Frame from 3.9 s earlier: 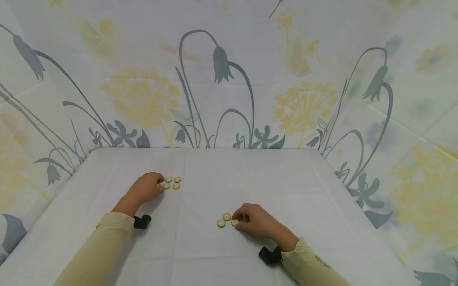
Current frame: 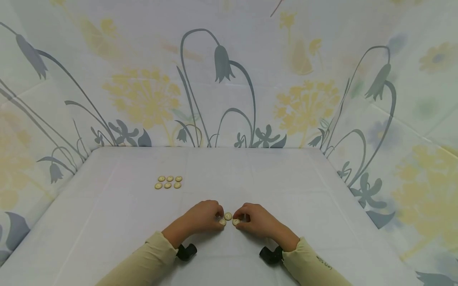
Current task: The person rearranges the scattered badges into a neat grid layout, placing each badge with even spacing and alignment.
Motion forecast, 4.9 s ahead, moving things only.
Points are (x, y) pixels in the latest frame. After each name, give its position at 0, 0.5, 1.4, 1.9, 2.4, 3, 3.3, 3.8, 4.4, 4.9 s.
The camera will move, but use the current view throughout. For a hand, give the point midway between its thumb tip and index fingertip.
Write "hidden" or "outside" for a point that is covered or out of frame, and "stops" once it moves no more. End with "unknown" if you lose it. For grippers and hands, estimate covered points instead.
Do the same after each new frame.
small round cream badge: (223, 222) (222, 221) (218, 218) (210, 215) (202, 211) (190, 206) (183, 205) (174, 202) (166, 199) (161, 196)
left hand: (224, 222) (225, 222) (221, 220) (214, 216) (205, 212) (193, 207) (187, 205) (179, 202) (170, 200) (165, 197)

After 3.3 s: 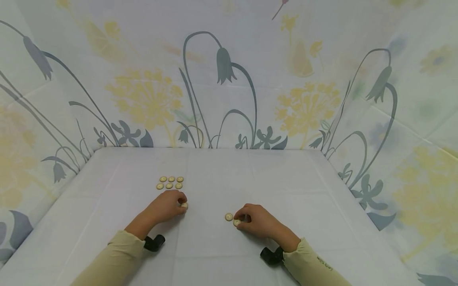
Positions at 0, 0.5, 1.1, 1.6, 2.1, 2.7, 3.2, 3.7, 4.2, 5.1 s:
small round cream badge: (185, 205) (176, 202) (168, 199) (163, 196) (160, 194) (159, 193) (158, 193) (158, 193) hidden hidden
left hand: (189, 205) (181, 202) (172, 200) (166, 197) (163, 195) (161, 194) (161, 194) (162, 194) (169, 193) (189, 200)

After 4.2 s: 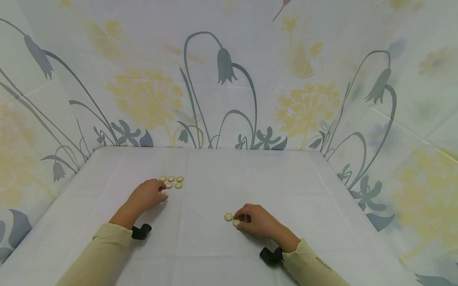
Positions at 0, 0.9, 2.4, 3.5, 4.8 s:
left hand: (168, 193) (189, 200) (220, 211) (232, 217) (225, 213)

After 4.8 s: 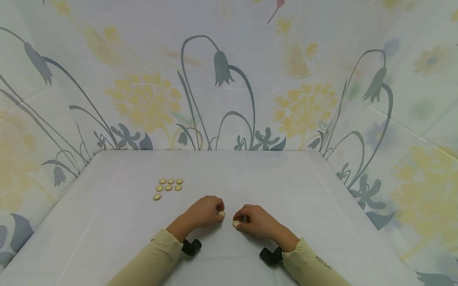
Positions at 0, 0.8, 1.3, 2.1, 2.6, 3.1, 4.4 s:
small round cream badge: (222, 214) (206, 209) (197, 206) (182, 201) (175, 198) (170, 196) (167, 195)
small round cream badge: (235, 223) (235, 223) (235, 223) (235, 223) (235, 223) (236, 223) (227, 220)
left hand: (225, 214) (210, 209) (201, 206) (186, 201) (179, 198) (174, 196) (171, 195)

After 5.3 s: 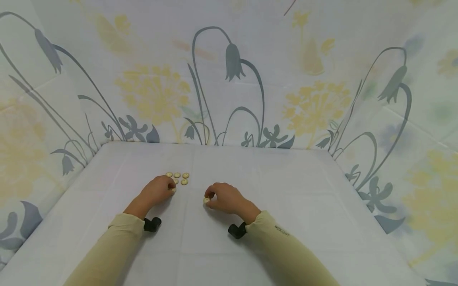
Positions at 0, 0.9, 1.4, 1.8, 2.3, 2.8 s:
small round cream badge: (207, 200) (191, 192) (186, 191) stops
right hand: (209, 201) (192, 193) (189, 191) (186, 190) stops

